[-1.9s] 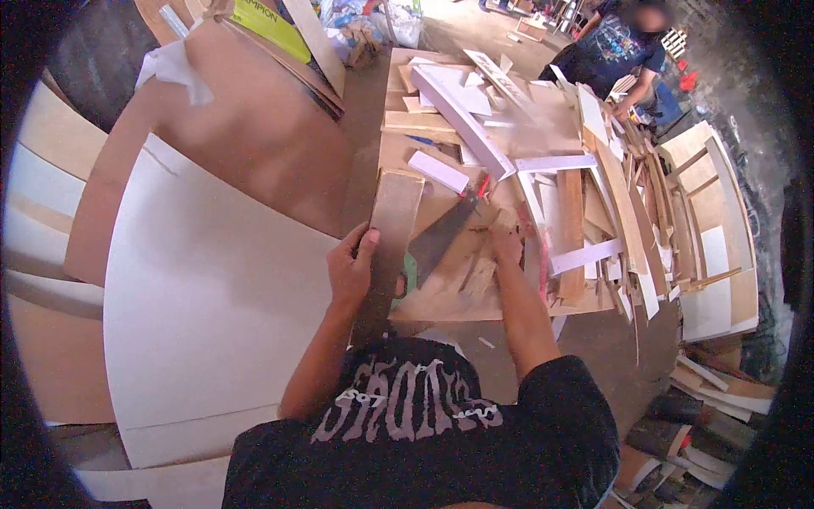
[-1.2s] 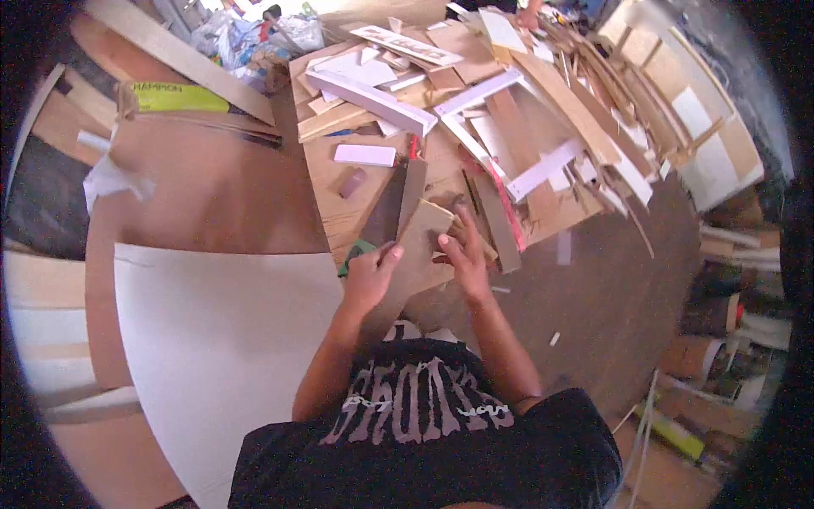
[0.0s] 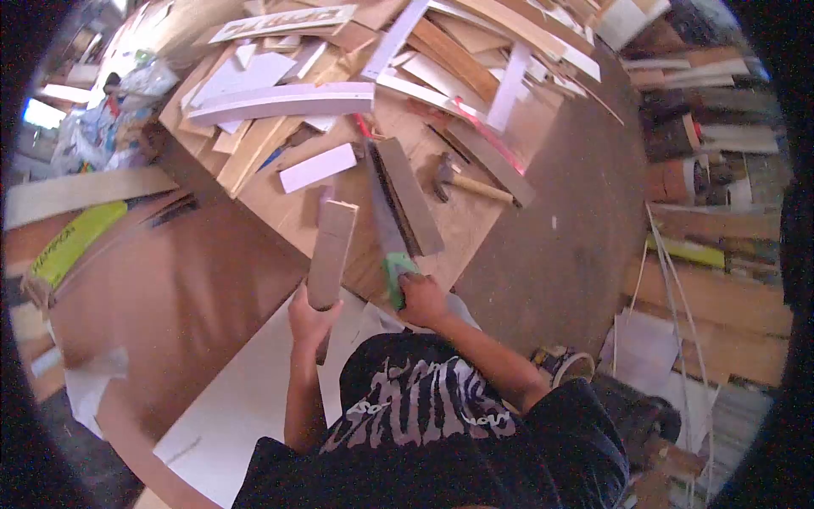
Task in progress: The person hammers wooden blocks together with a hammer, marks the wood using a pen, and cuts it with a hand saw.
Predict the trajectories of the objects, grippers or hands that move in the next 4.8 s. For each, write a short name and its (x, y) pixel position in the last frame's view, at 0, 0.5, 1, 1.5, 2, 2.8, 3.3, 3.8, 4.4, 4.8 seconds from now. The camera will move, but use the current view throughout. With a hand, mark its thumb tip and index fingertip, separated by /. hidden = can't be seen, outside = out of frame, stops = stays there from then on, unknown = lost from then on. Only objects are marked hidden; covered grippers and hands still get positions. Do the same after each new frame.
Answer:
brown wooden plank: (328, 265) (416, 258) (451, 255) (454, 254) (461, 249) (475, 256) (473, 255) stops
hand saw with green handle: (388, 229) (519, 235) (553, 297) (509, 338) (492, 316) (489, 301) stops
left hand: (340, 301)/(313, 276) (406, 297)/(392, 261) (433, 274)/(444, 242) (434, 255)/(467, 240) (450, 261)/(482, 241) (478, 272)/(497, 251) (479, 271)/(493, 252) stops
right hand: (400, 300)/(400, 282) (528, 329)/(532, 317) (520, 351)/(525, 351) (452, 373)/(462, 376) (465, 363)/(458, 362) (477, 349)/(462, 355) (474, 345)/(462, 352) stops

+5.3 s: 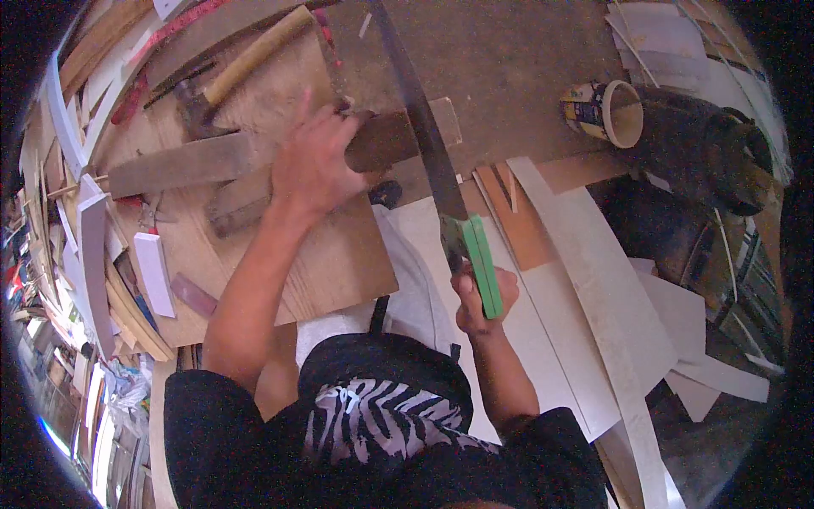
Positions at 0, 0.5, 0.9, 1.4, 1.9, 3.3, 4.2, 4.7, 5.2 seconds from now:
hand saw with green handle: (436, 162) (434, 158) (433, 154) (434, 172) (439, 194) (440, 199) stops
right hand: (460, 277)/(461, 281) (455, 277)/(457, 278) (458, 276)/(459, 287) (454, 290)/(459, 296) (462, 317)/(467, 320) (461, 323)/(463, 320) (472, 335)/(471, 336) (466, 341)/(467, 340) (476, 320)/(477, 321)

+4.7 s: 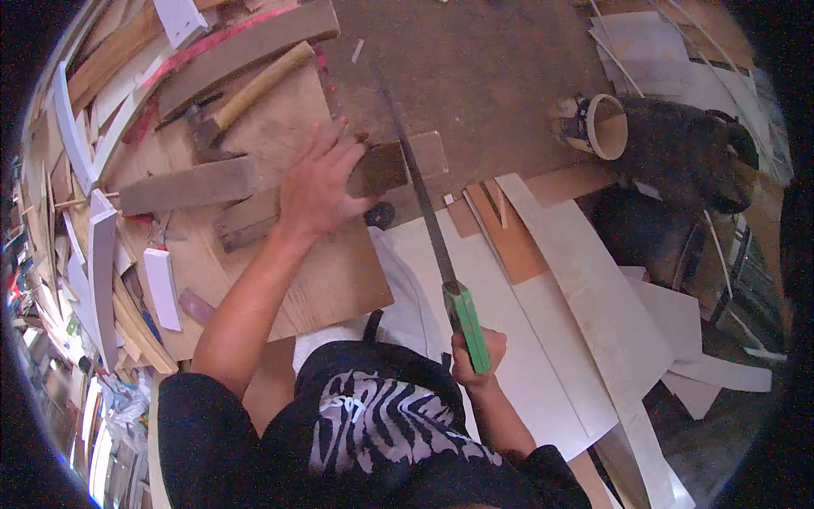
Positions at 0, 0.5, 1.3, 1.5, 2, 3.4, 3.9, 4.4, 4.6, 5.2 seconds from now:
hand saw with green handle: (431, 219) (433, 215) (431, 207) (434, 208) (430, 203) (428, 200) (438, 203) (431, 197) stops
right hand: (456, 346)/(456, 345) (465, 327)/(466, 328) (457, 328)/(461, 326) (458, 325)/(464, 327) (455, 313)/(458, 317) (456, 316)/(456, 318) (454, 313)/(460, 318) (457, 308)/(456, 312) (458, 304)/(460, 310) (444, 309)/(452, 312)

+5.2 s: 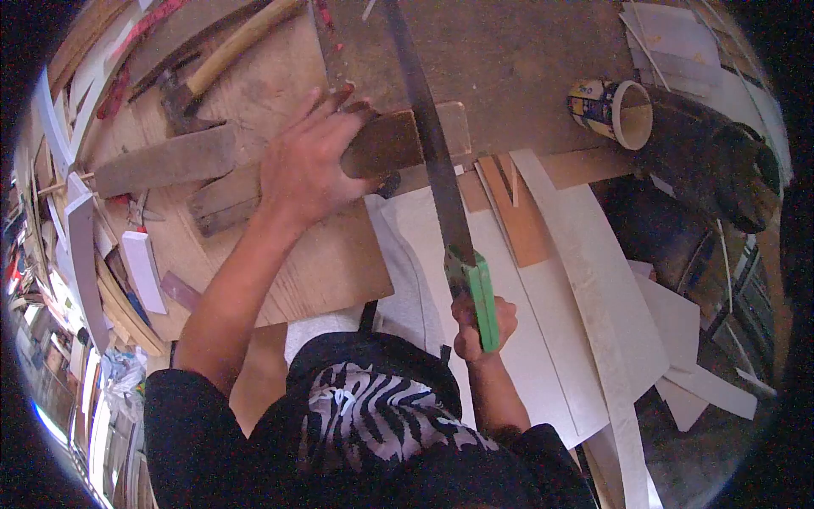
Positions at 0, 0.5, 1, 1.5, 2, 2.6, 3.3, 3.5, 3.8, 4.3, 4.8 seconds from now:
brown wooden plank: (332, 159) (334, 158) (332, 157) (332, 156) (330, 157) (325, 162) (322, 165) (330, 160) (352, 151) stops
hand saw with green handle: (441, 176) (435, 162) (435, 161) (436, 170) (436, 183) (457, 207) (447, 183) (444, 189) (418, 167) (404, 186) (382, 182)
left hand: (370, 170)/(370, 112) (369, 175)/(370, 112) (374, 172)/(374, 111) (373, 174)/(372, 111) (372, 173)/(366, 117) (374, 172)/(362, 108) (377, 165)/(356, 99) (380, 164)/(361, 98) (383, 159)/(371, 91) (367, 160)/(362, 102) (366, 167)/(363, 110)
right hand: (450, 311)/(459, 314) (453, 301)/(453, 302) (455, 306)/(455, 302) (454, 309)/(453, 309) (455, 325)/(459, 320) (484, 357)/(484, 366) (477, 328)/(486, 333) (480, 319)/(491, 314) (479, 303)/(484, 302) (469, 322)/(481, 317) (458, 319)/(467, 319)

